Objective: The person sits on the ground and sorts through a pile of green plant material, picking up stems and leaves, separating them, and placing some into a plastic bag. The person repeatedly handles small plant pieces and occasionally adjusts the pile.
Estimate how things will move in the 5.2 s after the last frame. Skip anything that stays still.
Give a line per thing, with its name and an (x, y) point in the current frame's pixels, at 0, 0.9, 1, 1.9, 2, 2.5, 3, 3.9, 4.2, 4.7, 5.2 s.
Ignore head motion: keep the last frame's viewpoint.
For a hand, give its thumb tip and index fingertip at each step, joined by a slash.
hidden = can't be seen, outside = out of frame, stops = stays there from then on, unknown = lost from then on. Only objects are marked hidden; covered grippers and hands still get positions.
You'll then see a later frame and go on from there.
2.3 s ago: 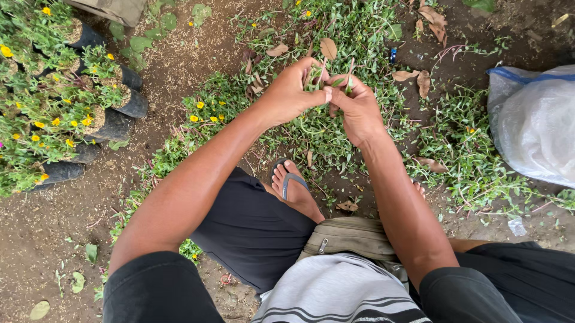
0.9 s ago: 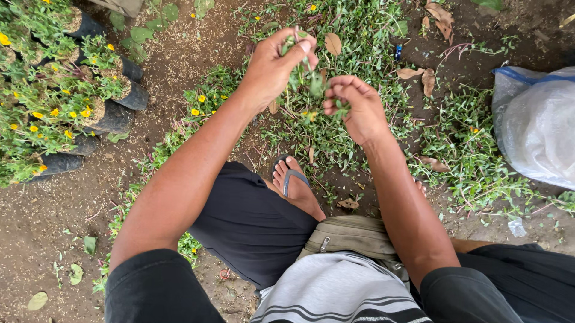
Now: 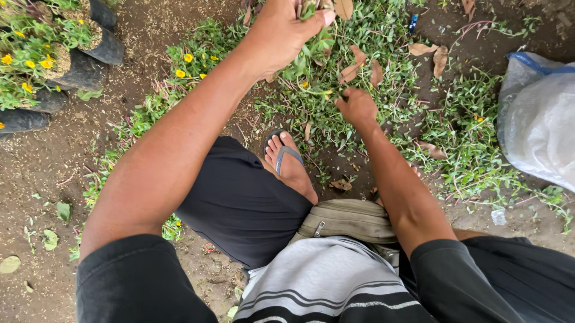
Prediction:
bunch of green purslane cuttings: (311, 36) (319, 68) (320, 69) (318, 65) (314, 57) (303, 39) (320, 42) (328, 45) (320, 36) (338, 59) (324, 27)
left hand: (332, 14)/(321, 12) (343, 53)/(346, 53) (344, 58)/(344, 56) (345, 54)/(337, 59) (341, 40)/(333, 44) (320, 20)/(317, 23) (333, 16)/(334, 14) (344, 32)/(339, 27) (337, 2)/outside (358, 68)/(356, 48) outside
right hand: (337, 102)/(346, 96) (366, 51)/(367, 46) (365, 49)/(367, 47) (349, 80)/(348, 84) (350, 108)/(346, 103) (370, 85)/(368, 82) (348, 76)/(350, 67) (346, 67)/(342, 77) (351, 84)/(353, 88) (362, 44)/(363, 44) (332, 71)/(332, 61)

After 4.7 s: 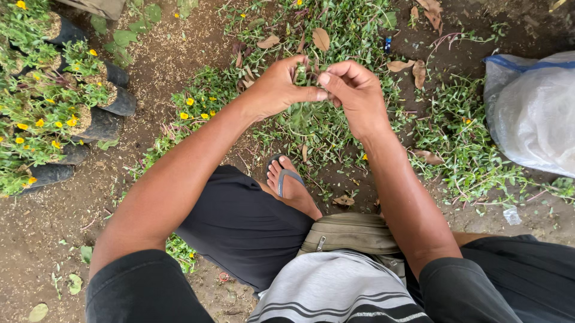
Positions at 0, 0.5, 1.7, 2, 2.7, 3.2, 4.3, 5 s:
bunch of green purslane cuttings: (307, 90) (288, 66) (268, 74) (269, 75) (293, 81) (298, 85) (271, 76) (293, 86)
left hand: (324, 95)/(321, 79) (293, 38)/(292, 36) (276, 52)/(273, 51) (281, 66)/(279, 58) (310, 83)/(307, 65) (310, 89)/(303, 64) (279, 81)/(275, 61) (292, 103)/(290, 95)
right hand: (325, 75)/(327, 75) (305, 100)/(304, 91) (324, 136)/(326, 137) (330, 96)/(329, 97) (308, 95)/(312, 89) (321, 92)/(316, 77) (317, 115)/(320, 110) (318, 99)/(320, 87)

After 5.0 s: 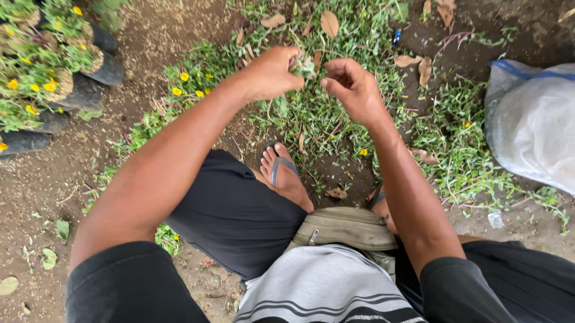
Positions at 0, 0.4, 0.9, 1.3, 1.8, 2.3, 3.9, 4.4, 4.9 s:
bunch of green purslane cuttings: (302, 68) (295, 56) (295, 59) (296, 57) (311, 81) (312, 78) (60, 155) (128, 248) hidden
left hand: (299, 86)/(298, 77) (297, 73)/(291, 65) (300, 76)/(291, 64) (300, 74)/(296, 66) (316, 93)/(313, 92) (316, 88)/(311, 89) (16, 155)/(36, 159) (119, 240)/(103, 247) (177, 194)/(148, 207)
right hand: (327, 84)/(330, 72) (342, 129)/(340, 127) (338, 128)/(335, 127) (344, 93)/(350, 81) (338, 72)/(342, 62) (326, 79)/(336, 72) (358, 93)/(360, 81) (362, 96)/(364, 88) (360, 80)/(362, 69)

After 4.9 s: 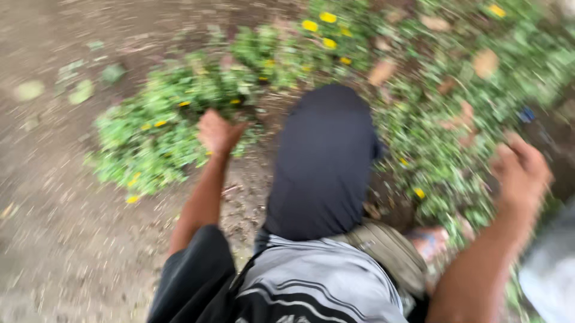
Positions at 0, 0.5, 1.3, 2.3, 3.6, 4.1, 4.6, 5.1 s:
small bunch of leafy pink-stemmed sprigs: hidden hidden (438, 125) (472, 172) (499, 153) (518, 143) (513, 143) (504, 134)
left hand: (244, 125)/(212, 117) (245, 115)/(239, 104) (537, 109)/(570, 72) (489, 155)/(495, 139) (510, 127)/(502, 125) (527, 126)/(523, 122) (514, 128)/(515, 112) (521, 112)/(517, 116)
right hand: (500, 152)/(509, 143) (490, 162)/(495, 157) (450, 140)/(461, 124) (482, 167)/(483, 168) (501, 157)/(501, 146) (530, 160)/(530, 138) (517, 148)/(521, 141) (533, 149)/(540, 144)

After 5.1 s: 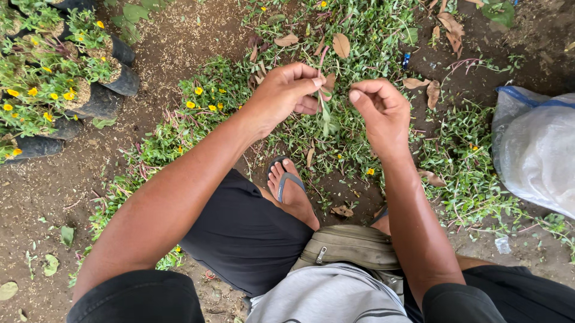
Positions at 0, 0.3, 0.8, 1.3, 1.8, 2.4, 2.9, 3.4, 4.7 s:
small bunch of leafy pink-stemmed sprigs: (324, 99) (327, 90) (336, 92) (340, 108) (334, 105) (305, 79) (310, 87) (309, 119) (287, 63)
left hand: (317, 79)/(323, 82) (322, 83)/(327, 78) (332, 98)/(331, 92) (328, 114)/(330, 109) (326, 116)/(324, 102) (315, 85)/(312, 69) (313, 92)/(317, 90) (316, 119)/(312, 131) (302, 73)/(300, 69)
right hand: (352, 95)/(353, 89) (334, 104)/(337, 99) (337, 102)/(340, 105) (359, 90)/(354, 92) (344, 97)/(342, 88) (327, 134)/(328, 132) (327, 137)/(327, 134) (322, 126)/(320, 122) (367, 112)/(366, 110)

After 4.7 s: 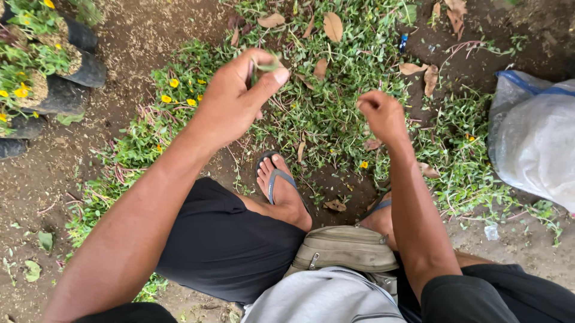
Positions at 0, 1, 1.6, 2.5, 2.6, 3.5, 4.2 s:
small bunch of leafy pink-stemmed sprigs: (266, 67) (287, 86) (300, 106) (315, 98) (313, 96) (304, 98) (295, 91)
left hand: (283, 79)/(282, 73) (299, 95)/(295, 87) (303, 124)/(301, 113) (314, 100)/(313, 103) (312, 101)/(312, 106) (313, 111)/(300, 107) (295, 88)/(287, 70)
right hand: (358, 107)/(356, 103) (349, 94)/(348, 90) (339, 107)/(334, 100) (327, 105)/(329, 110) (323, 107)/(325, 109) (325, 115)/(322, 99) (321, 120)/(324, 97)

